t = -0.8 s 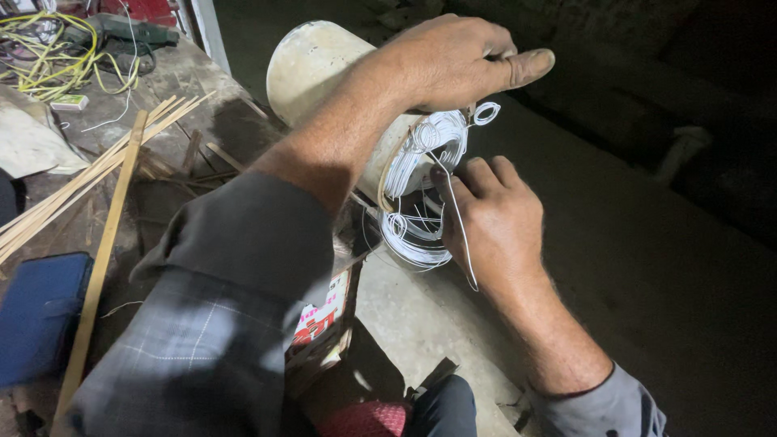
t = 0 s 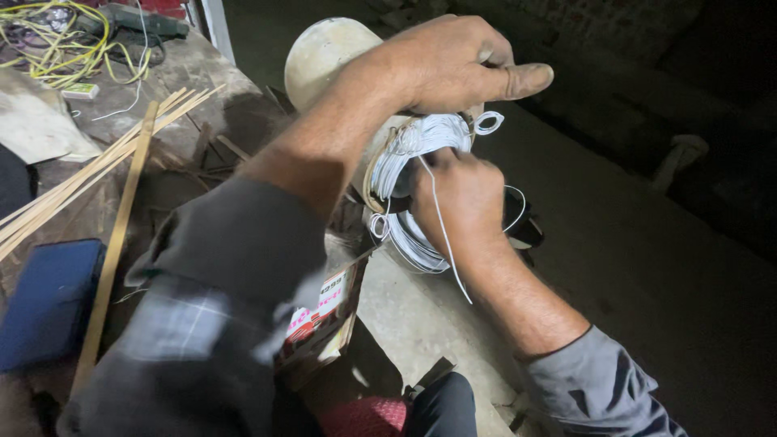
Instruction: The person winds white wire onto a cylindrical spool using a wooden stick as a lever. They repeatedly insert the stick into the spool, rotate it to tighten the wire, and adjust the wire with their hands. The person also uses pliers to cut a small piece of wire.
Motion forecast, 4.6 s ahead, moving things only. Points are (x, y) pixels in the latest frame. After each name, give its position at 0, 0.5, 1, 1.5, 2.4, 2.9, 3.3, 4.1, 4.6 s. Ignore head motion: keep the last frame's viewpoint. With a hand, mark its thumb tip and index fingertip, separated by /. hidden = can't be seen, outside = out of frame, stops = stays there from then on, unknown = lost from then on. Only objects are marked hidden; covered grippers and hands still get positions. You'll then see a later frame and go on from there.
beige cylindrical spool with white wire windings: (374, 119) (377, 116) (391, 145) (373, 144) (368, 128) stops
round coil of white wire: hidden hidden hidden hidden hidden hidden (501, 196) (526, 313) (551, 343)
left hand: (550, 83)/(495, 96) (542, 101)/(498, 93) (514, 84)/(488, 86) (466, 119)/(429, 115) (207, 228)/(201, 190) (227, 375)/(233, 349) (290, 390)/(286, 364) (469, 405)/(486, 370) outside/(514, 421)
right hand: (422, 172)/(425, 169) (430, 183)/(428, 170) (502, 256)/(503, 255) (463, 268)/(463, 272) (422, 200)/(432, 175) (426, 176)/(423, 164) (506, 166)/(503, 137) (579, 311)/(579, 261) (688, 302)/(607, 264)

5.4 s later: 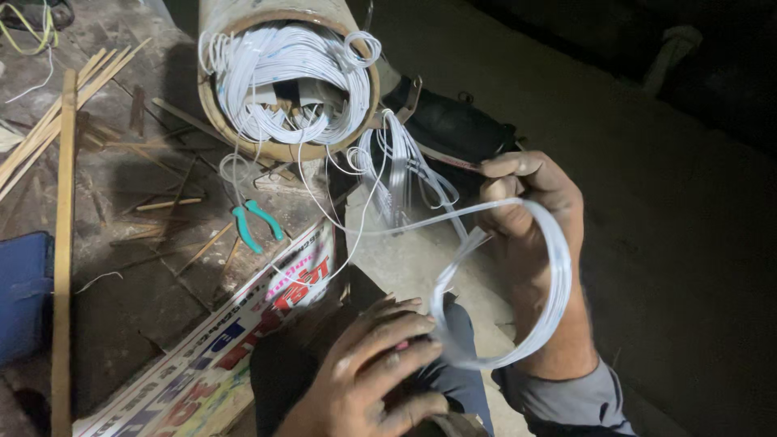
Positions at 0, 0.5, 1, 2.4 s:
round coil of white wire: (504, 283) (410, 249) (336, 230) (357, 260)
left hand: (442, 397)/(431, 348) (416, 290)/(380, 206) (220, 188)/(240, 161) (279, 226)/(308, 241)
right hand: (488, 195)/(488, 182) (406, 200)/(386, 128) (398, 198)/(390, 164) (376, 226)/(378, 194)

